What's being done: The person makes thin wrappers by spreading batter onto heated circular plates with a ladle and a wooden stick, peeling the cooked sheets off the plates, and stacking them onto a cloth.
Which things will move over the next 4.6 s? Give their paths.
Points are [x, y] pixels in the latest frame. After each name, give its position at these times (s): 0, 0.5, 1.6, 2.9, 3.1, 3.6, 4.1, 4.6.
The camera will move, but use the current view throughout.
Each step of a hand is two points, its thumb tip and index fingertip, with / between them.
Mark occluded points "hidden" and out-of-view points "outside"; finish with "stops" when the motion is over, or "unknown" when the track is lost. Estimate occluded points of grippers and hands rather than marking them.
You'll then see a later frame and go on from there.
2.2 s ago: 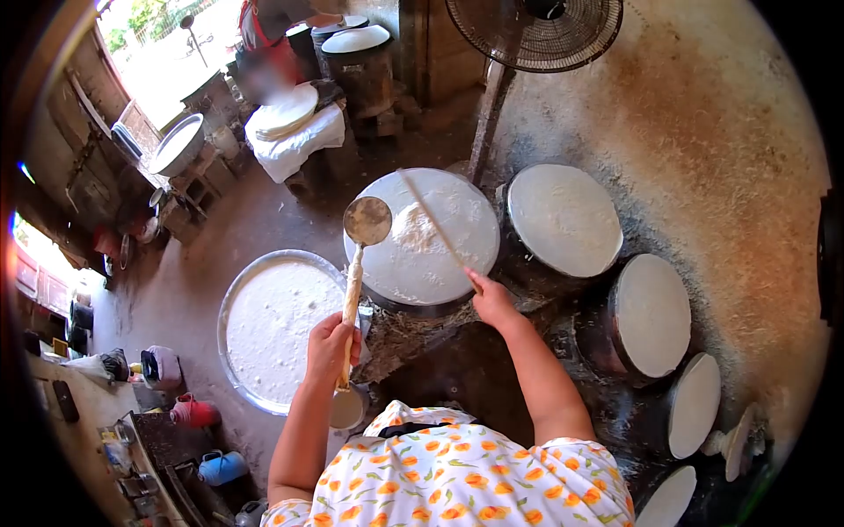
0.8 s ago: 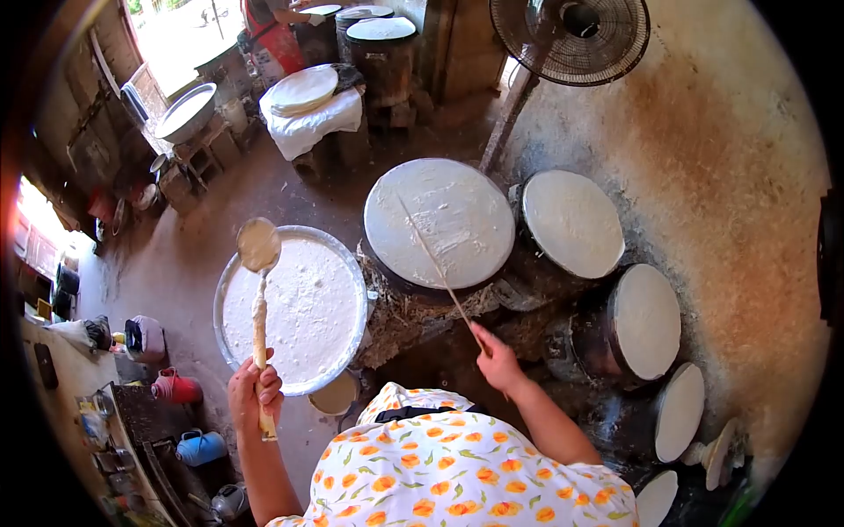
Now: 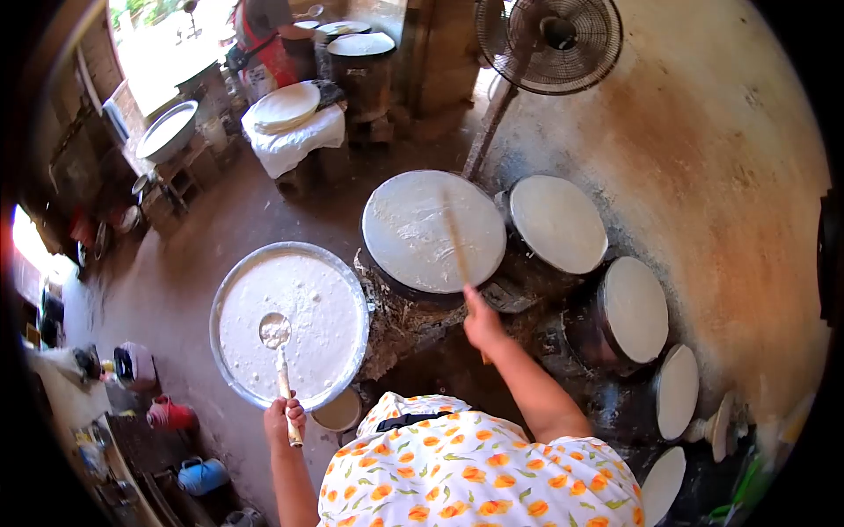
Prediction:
metal ladle with wooden handle: [282, 366] [320, 358] hidden hidden hidden hidden hidden hidden
flat wooden spreading stick: [463, 267] [413, 345] [648, 458] [637, 495] [649, 493] [643, 504] [626, 512] outside
thin round white wrapper: [663, 485] [663, 485] [663, 485] [663, 485] [663, 485] [663, 485] [663, 485] [646, 491]
left hand: [282, 399]/[290, 393] [319, 367]/[327, 372] [646, 364]/[645, 358] [656, 460]/[658, 461] [652, 455]/[655, 456] [650, 445]/[651, 447] [666, 448]/[669, 445] [675, 452]/[679, 445]
right hand: [471, 311]/[468, 283] [462, 413]/[451, 388] [602, 501]/[626, 491] [608, 509]/[596, 515] [624, 505]/[616, 511] [604, 517]/[621, 513] outside/[599, 525] outside

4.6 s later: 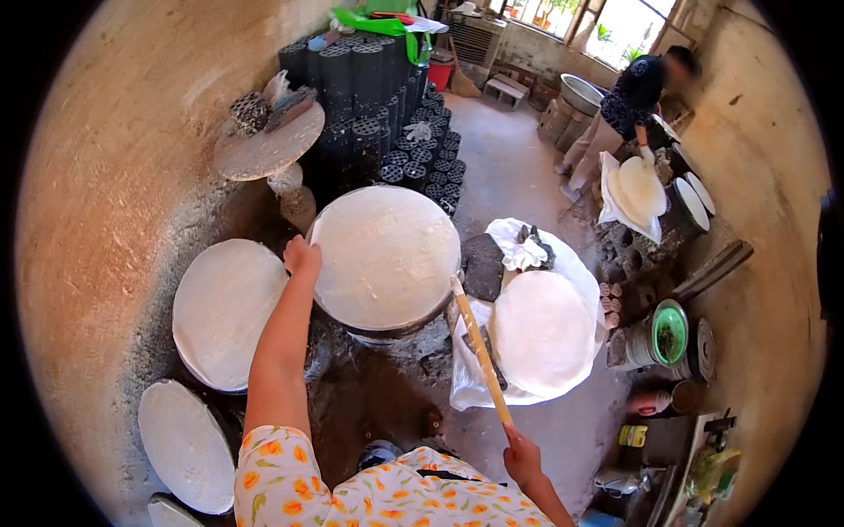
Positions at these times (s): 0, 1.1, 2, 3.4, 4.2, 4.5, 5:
flat wooden spreading stick: [484, 358] [605, 394] [527, 324] outside outside outside outside
thin round white wrapper: [385, 258] [556, 319] [542, 330] stops
left hand: [313, 245]/[301, 238] [590, 342]/[594, 332] [458, 412]/[456, 401] outside unknown
right hand: [512, 451]/[506, 426] [569, 459]/[585, 441] [564, 372]/[561, 367] outside outside outside outside

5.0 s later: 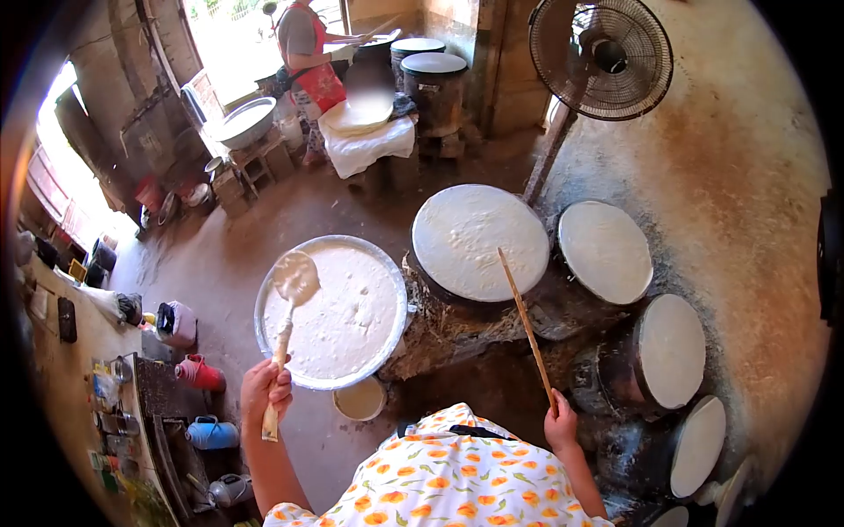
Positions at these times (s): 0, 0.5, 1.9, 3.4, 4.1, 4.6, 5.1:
metal ladle with wooden handle: [283, 336] [424, 277] outside outside [712, 515] stops
flat wooden spreading stick: [529, 332] [552, 339] outside outside outside outside outside
left hand: [274, 364]/[284, 360] [403, 305]/[403, 311] outside [711, 517]/[702, 523] [711, 507]/[703, 512] stops
right hand: [552, 408]/[554, 392] [550, 441]/[558, 416] outside outside outside outside outside

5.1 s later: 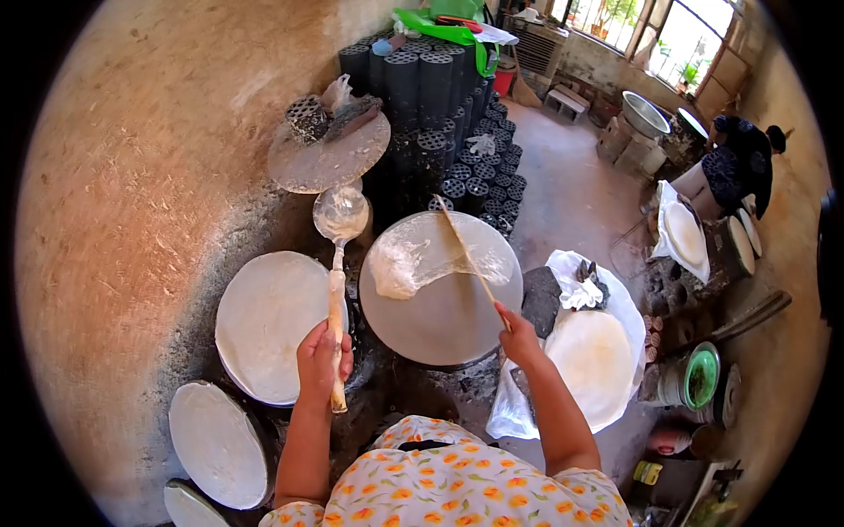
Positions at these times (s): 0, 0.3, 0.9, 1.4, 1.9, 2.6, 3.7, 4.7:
metal ladle with wooden handle: [338, 290] [327, 299] [343, 314] [337, 338] [333, 357] [268, 382] [321, 375] [323, 386]
flat wooden spreading stick: [475, 267] [451, 318] [433, 306] [447, 338] [476, 364] [408, 353] [489, 362] [510, 297]
left hand: [330, 329]/[344, 323] [325, 342]/[338, 338] [342, 357]/[352, 346] [338, 382]/[351, 376] [329, 399]/[342, 392] [265, 420]/[279, 412] [313, 419]/[329, 410] [317, 432]/[331, 425]
right hand: [505, 331]/[495, 306] [516, 359]/[495, 338] [508, 343]/[484, 324] [537, 362]/[510, 351] [546, 412]/[532, 397] [442, 436]/[431, 416] [514, 437]/[507, 420] [520, 371]/[522, 344]

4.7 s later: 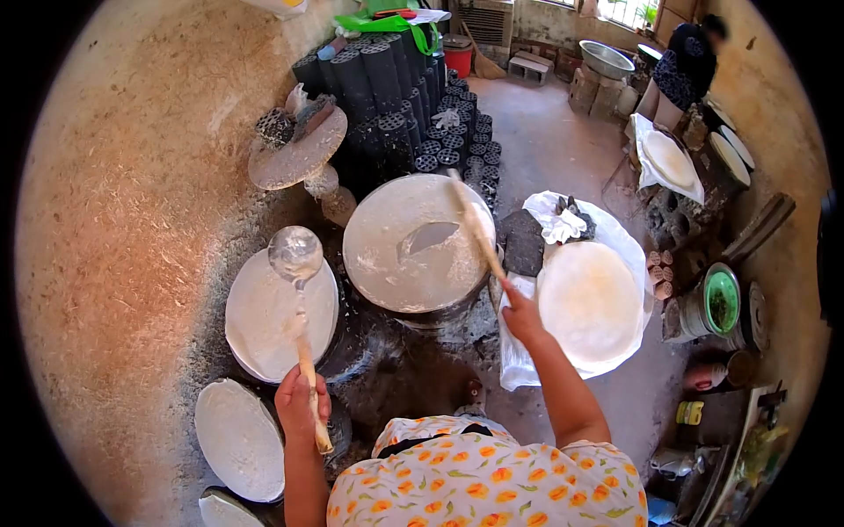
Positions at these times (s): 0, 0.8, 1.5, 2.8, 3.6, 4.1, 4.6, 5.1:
metal ladle with wooden handle: [302, 329] [316, 325] [348, 300] [276, 363] [250, 371] [253, 367] [246, 375] [227, 399]
flat wooden spreading stick: [480, 235] [464, 270] [439, 296] [409, 307] [401, 286] [394, 294] [380, 270] [375, 314]
left hand: [300, 374]/[315, 369] [310, 370]/[324, 365] [349, 327]/[354, 331] [273, 400]/[287, 390] [252, 403]/[264, 394] [253, 397]/[265, 388] [249, 405]/[260, 399] [232, 426]/[240, 417]
right hand: [509, 308]/[504, 279] [500, 347]/[490, 318] [502, 357]/[482, 333] [479, 362]/[454, 341] [474, 332]/[447, 316] [473, 351]/[448, 330] [460, 333]/[431, 311] [405, 339]/[390, 310]

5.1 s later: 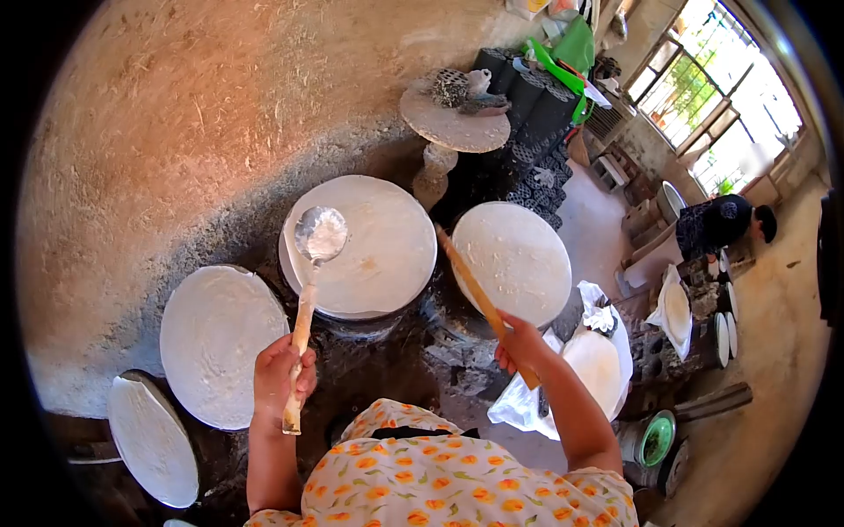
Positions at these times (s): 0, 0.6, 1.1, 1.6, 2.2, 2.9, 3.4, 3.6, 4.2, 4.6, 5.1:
metal ladle with wooden handle: [306, 310] [199, 394] hidden outside outside outside outside outside hidden hidden hidden
flat wooden spreading stick: [485, 306] [400, 293] [297, 384] [267, 391] [254, 387] [219, 370] [244, 402] [243, 424] [285, 294] [482, 173] [679, 367]
thin round white wrapper: [360, 246] [360, 246] [360, 246] [360, 246] [360, 246] [360, 246] [360, 246] [360, 246] [359, 243] [417, 172] [630, 326]
left hand: [294, 345]/[308, 338] [211, 441]/[217, 419] unknown
right hand: [505, 340]/[498, 310] [459, 339]/[436, 308] [358, 397]/[326, 379] [358, 420]/[325, 412] [342, 421]/[309, 409] [297, 398]/[264, 386] [330, 437]/[298, 427] [335, 440]/[305, 429] [365, 319]/[353, 301] [468, 227]/[467, 198] [651, 370]/[656, 361]

